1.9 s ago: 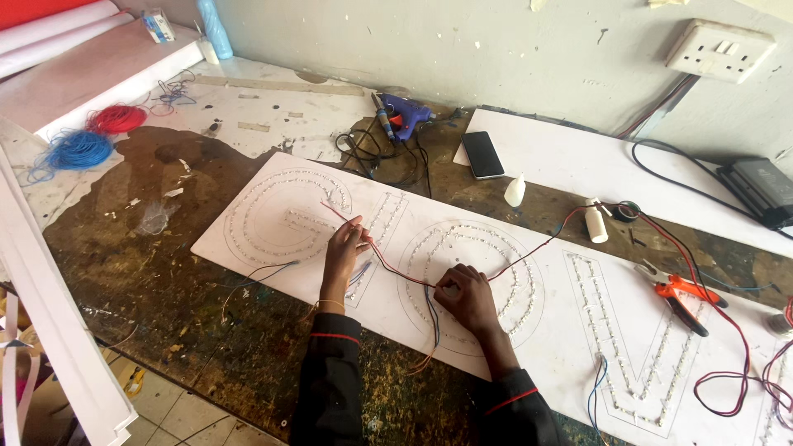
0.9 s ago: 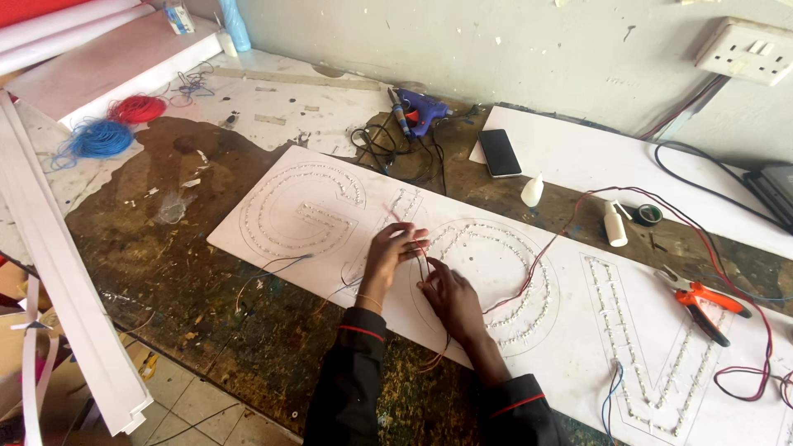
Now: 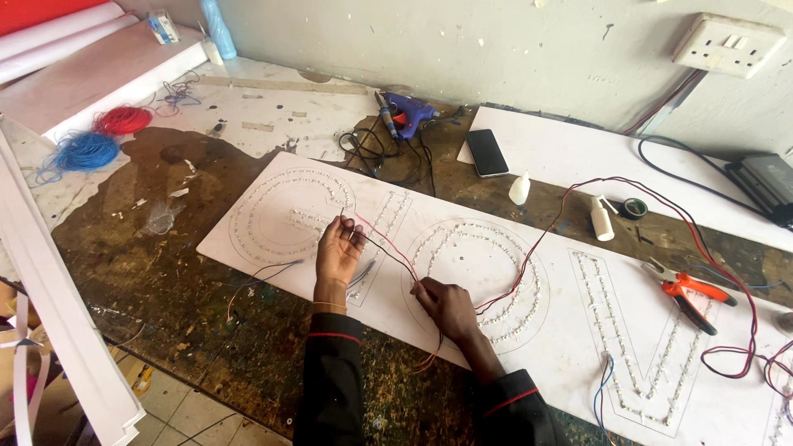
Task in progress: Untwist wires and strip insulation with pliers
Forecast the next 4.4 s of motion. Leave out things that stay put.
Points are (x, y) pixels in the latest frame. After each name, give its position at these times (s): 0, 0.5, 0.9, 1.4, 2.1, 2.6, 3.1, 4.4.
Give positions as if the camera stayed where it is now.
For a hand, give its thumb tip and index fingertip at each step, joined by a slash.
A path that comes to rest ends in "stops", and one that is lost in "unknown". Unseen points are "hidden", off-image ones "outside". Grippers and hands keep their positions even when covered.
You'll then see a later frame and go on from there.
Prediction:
red and black twisted wires: (540, 240) (539, 240) (539, 239) (540, 243) (535, 242) (539, 240) (535, 233) (570, 253)
left hand: (336, 217)/(345, 215) (342, 219)/(341, 208) (331, 221)/(335, 214) (332, 216)/(338, 205) (353, 216)/(362, 205) (345, 218)/(358, 215) (322, 221)/(334, 225) (298, 229)/(309, 228)
right hand: (414, 285)/(418, 295) (409, 287)/(423, 302) (408, 289)/(422, 303) (415, 284)/(420, 293) (403, 282)/(402, 293) (396, 286)/(404, 302) (379, 311)/(392, 295) (599, 247)/(583, 249)

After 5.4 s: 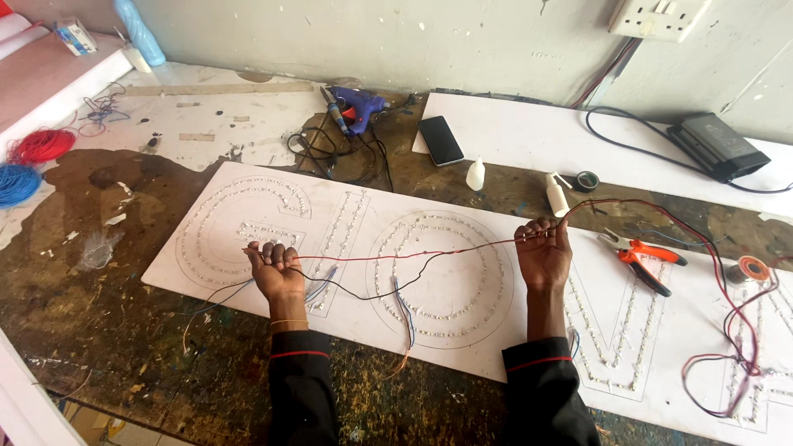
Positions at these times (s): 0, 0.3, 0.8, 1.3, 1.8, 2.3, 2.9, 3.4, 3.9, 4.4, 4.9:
red and black twisted wires: (520, 239) (522, 238) (512, 238) (517, 237) (511, 244) (509, 252) (503, 242) (507, 248) (503, 237) (505, 249) (502, 246)
left hand: (243, 246)/(255, 244) (240, 247)/(248, 244) (413, 250)/(407, 226) (413, 264)/(425, 253) (413, 267)/(423, 269) (430, 278)/(430, 279) (423, 273)/(410, 294) (434, 287)/(433, 280) (424, 261)/(420, 263) (434, 280)/(430, 275) (427, 255)/(418, 265)
right hand: (566, 218)/(554, 223) (553, 213)/(539, 220) (536, 214)/(524, 225) (544, 216)/(531, 226) (543, 217)/(533, 226) (546, 219)/(535, 224) (536, 215)/(526, 218) (534, 221)/(526, 222) (530, 214)/(519, 220) stops

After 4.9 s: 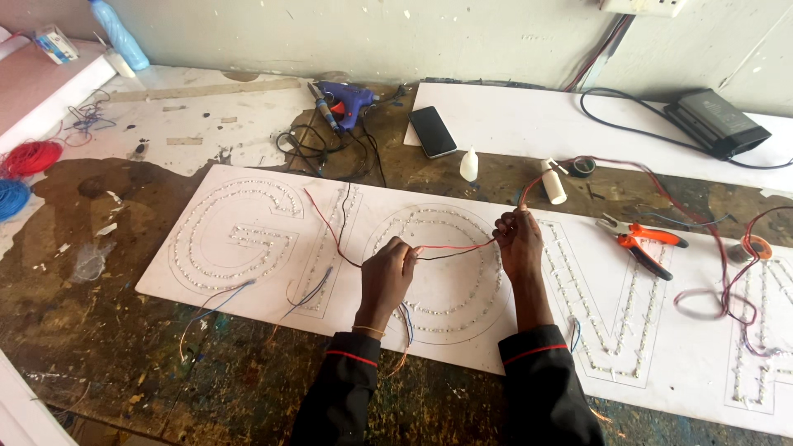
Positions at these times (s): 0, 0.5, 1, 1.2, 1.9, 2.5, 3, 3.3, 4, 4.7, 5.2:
red and black twisted wires: (498, 238) (489, 201) (507, 209) (505, 207) (504, 192) (510, 195) (509, 192) (511, 205) (497, 196) (511, 252) (520, 229)
left hand: (422, 250)/(413, 261) (441, 257)/(444, 243) (438, 259)/(443, 255) (433, 254)/(438, 250) (429, 256)/(436, 252) (421, 258)/(428, 255) (428, 259)/(435, 254) (416, 253)/(427, 245) (420, 256)/(420, 253) (344, 250)/(325, 236) (353, 243)/(351, 224)
right hand: (524, 202)/(516, 214) (476, 210)/(478, 223) (476, 228)/(478, 240) (476, 225)/(476, 237) (466, 225)/(458, 229) (450, 246)/(444, 240) (449, 239)/(443, 230) (453, 243)/(441, 238) (461, 228)/(458, 231) (543, 216)/(533, 214) (474, 225)/(481, 213)

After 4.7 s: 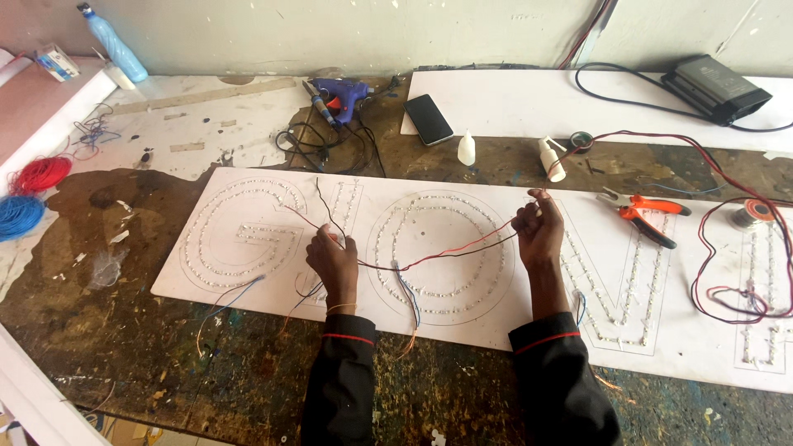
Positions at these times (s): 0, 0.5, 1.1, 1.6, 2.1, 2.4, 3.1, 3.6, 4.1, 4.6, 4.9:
red and black twisted wires: (511, 230) (518, 207) (515, 203) (532, 212) (547, 217) (537, 207) (537, 207) (532, 202) stops
left hand: (347, 241)/(328, 228) (355, 232)/(352, 213) (338, 226)/(320, 221) (347, 215)/(346, 218) (354, 213)/(345, 214) (373, 217)/(364, 216) (351, 217)/(350, 218) (353, 214)/(352, 214) (323, 213)/(322, 206) (309, 216)/(308, 210) (317, 216)/(314, 208)
right hand: (540, 192)/(530, 191) (472, 206)/(479, 194) (407, 260)/(414, 257) (438, 239)/(446, 239) (445, 237)/(452, 235) (416, 251)/(418, 240) (417, 242)/(424, 244) (413, 261)/(434, 262) (420, 250)/(434, 255) (428, 242)/(431, 240) (437, 236)/(442, 235)

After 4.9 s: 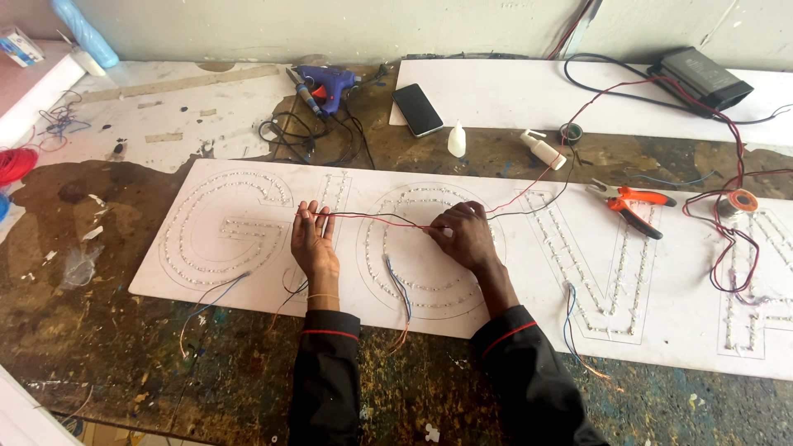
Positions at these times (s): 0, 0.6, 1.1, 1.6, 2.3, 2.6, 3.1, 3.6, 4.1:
red and black twisted wires: (523, 193) (526, 192) (524, 192) (526, 187) (531, 190) (535, 190) stops
left hand: (305, 211)/(301, 203) (308, 208)/(299, 202) (301, 210)/(308, 206) (294, 215)/(302, 205) (309, 209)/(316, 202) (311, 210)/(316, 204) (319, 208)/(319, 204) (312, 209)/(314, 201) (309, 208)/(307, 202)

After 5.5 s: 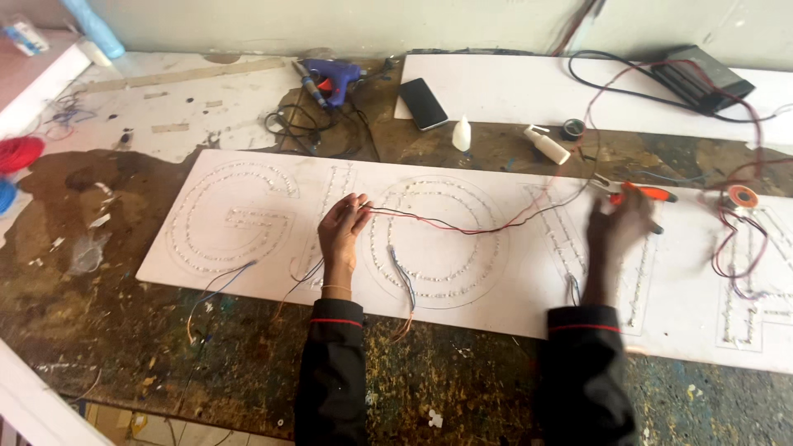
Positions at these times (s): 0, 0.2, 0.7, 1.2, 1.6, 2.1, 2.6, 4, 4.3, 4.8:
red and black twisted wires: (527, 214) (535, 210) (531, 213) (550, 214) (544, 199) (544, 196) (550, 207) (554, 197) (558, 190) (555, 177)
orange-handled pliers: (623, 193) (625, 193) (555, 139) (421, 216) (413, 216) (404, 219) (406, 219) (405, 222) (403, 219) (407, 213)
left hand: (354, 202)/(356, 196) (357, 199)/(357, 190) (382, 202)/(377, 194) (389, 199)/(375, 183) (371, 203)/(372, 195) (357, 199)/(354, 184) (380, 202)/(379, 187) (389, 204)/(395, 190) (371, 199)/(387, 185) (377, 203)/(386, 188)
right hand: (602, 196)/(623, 183) (625, 217)/(632, 208) (585, 166)/(566, 172) (421, 242)/(415, 241) (418, 256)/(423, 244) (411, 264)/(403, 249) (406, 253)/(399, 245) (395, 248)/(394, 243) (401, 253)/(415, 226) (407, 216)/(418, 214)

